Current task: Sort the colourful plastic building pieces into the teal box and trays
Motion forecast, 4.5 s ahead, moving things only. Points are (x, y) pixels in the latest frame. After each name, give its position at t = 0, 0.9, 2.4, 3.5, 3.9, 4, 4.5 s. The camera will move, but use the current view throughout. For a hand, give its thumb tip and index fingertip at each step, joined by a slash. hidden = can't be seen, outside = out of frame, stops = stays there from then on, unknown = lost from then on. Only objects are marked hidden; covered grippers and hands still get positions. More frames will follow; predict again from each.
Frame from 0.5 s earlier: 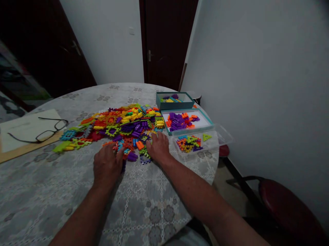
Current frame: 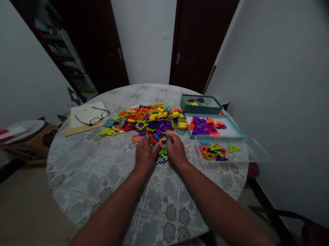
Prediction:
bunch of mixed-colour building pieces: (160, 146) (164, 147) (160, 151) (162, 154) (163, 154) (163, 153) (161, 150)
left hand: (158, 144)/(151, 136) (162, 142)/(157, 136) (156, 140)/(150, 136) (162, 144)/(160, 144) (160, 144)/(160, 144) (160, 144)/(160, 144) (159, 141)/(158, 141)
right hand: (170, 140)/(167, 135) (173, 139)/(170, 136) (156, 163)/(161, 142) (162, 157)/(162, 142) (162, 156)/(162, 143) (162, 155)/(161, 144) (161, 152)/(160, 145)

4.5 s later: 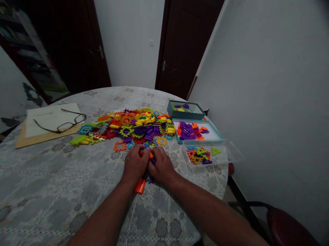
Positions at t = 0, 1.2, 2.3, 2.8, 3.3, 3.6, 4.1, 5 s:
bunch of mixed-colour building pieces: (150, 159) (148, 151) (147, 154) (148, 153) (154, 155) (156, 157) (151, 155) (147, 155)
lime green toothed piece: hidden hidden hidden hidden hidden hidden (157, 147) (185, 143)
small orange tube piece: hidden hidden (142, 147) (144, 147) (144, 148) (149, 152) (143, 148) (140, 147)
left hand: (148, 148)/(146, 149) (144, 141)/(144, 142) (152, 146)/(148, 141) (154, 149)/(150, 141) (153, 150)/(150, 143) (159, 155)/(157, 147) (154, 149)/(149, 143) (151, 147)/(147, 141)
right hand: (150, 161)/(149, 154) (147, 148)/(147, 145) (151, 144)/(147, 137) (149, 149)/(151, 131) unknown

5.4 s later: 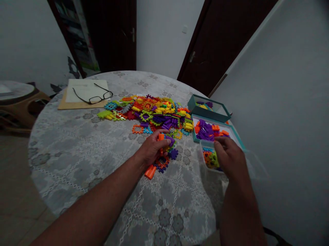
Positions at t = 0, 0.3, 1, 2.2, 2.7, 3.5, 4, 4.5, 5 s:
lime green triangle piece: hidden (177, 141) (197, 139) hidden hidden hidden hidden hidden hidden
lime green triangle piece: hidden hidden (182, 150) (192, 182) (190, 175) hidden hidden hidden hidden
light blue toothed square: hidden hidden hidden hidden hidden hidden (180, 141) (207, 100) (200, 103)
left hand: (172, 141)/(169, 132) (174, 144)/(172, 136) (173, 143)/(170, 136) (171, 138)/(166, 131) (170, 138)/(166, 131) (171, 139)/(168, 133) (169, 138)/(168, 133) (170, 136)/(168, 134) (165, 132)/(167, 133)
right hand: (215, 143)/(212, 141) (180, 139)/(179, 131) (205, 137)/(202, 134) (193, 190)/(187, 172) (196, 182)/(188, 173) (184, 147)/(182, 138) (188, 141)/(186, 141) (209, 105)/(209, 103) (170, 145)/(168, 133)

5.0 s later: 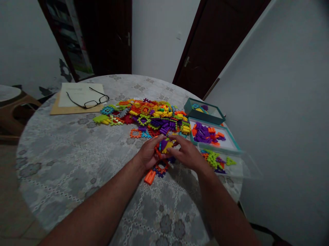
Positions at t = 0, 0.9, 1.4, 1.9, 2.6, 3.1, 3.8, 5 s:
purple tube piece: (163, 145) (182, 136) hidden hidden hidden hidden hidden hidden
yellow toothed square: (169, 146) (168, 145) (168, 147) (172, 146) (190, 128) (198, 107) hidden hidden
small orange tube piece: hidden hidden hidden hidden (162, 144) (164, 146) (173, 149) (213, 131)
blue toothed square: hidden hidden hidden (163, 144) (166, 145) (170, 147) hidden (169, 146)
left hand: (164, 136)/(166, 137) (165, 138)/(167, 137) (165, 138)/(167, 138) (162, 136)/(168, 138) (166, 137)/(167, 138) (166, 143)/(169, 138) (174, 147)/(171, 144) (165, 135)/(164, 140)
right hand: (170, 149)/(167, 137) (180, 140)/(181, 133) (187, 139)/(185, 133) (176, 146)/(174, 140) (196, 129)/(192, 123) (198, 114)/(198, 112) (171, 154)/(169, 142) (211, 135)/(213, 126)

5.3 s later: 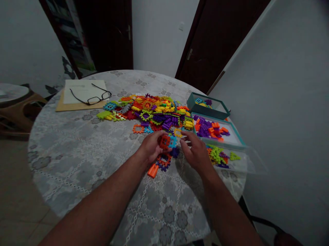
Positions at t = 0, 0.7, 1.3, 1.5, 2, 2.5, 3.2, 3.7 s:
blue toothed square: (173, 141) (186, 135) (181, 143) (192, 123) (201, 100) hidden hidden hidden
orange window square: (165, 141) (169, 140) (164, 137) (165, 136) (166, 135) (168, 136) (177, 137) (209, 96)
left hand: (165, 133)/(166, 134) (169, 139)/(169, 133) (165, 133)/(163, 131) (164, 133)/(163, 131) (165, 136)/(164, 131) (165, 132)/(167, 131) (165, 135)/(167, 134) (161, 132)/(161, 131)
right hand: (183, 141)/(180, 132) (188, 136)/(189, 130) (185, 142)/(182, 136) (195, 123)/(193, 117) (195, 118)/(192, 114) (175, 143)/(174, 132) (182, 138)/(180, 131) (210, 101)/(213, 98)

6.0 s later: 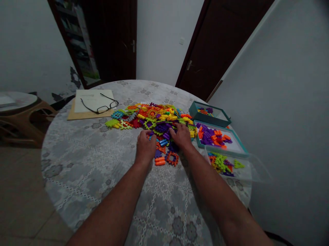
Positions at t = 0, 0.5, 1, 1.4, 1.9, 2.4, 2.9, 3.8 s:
bunch of mostly purple building pieces: (164, 131) (164, 135) (165, 139) (166, 140) (166, 139) (165, 138) (163, 138) (166, 143)
right hand: (171, 129)/(175, 124) (174, 133)/(176, 130) (170, 139)/(171, 136) (168, 141)/(169, 134) (169, 139)/(169, 133) (167, 140)/(166, 133) (165, 139)/(164, 129) (179, 132)/(176, 123)

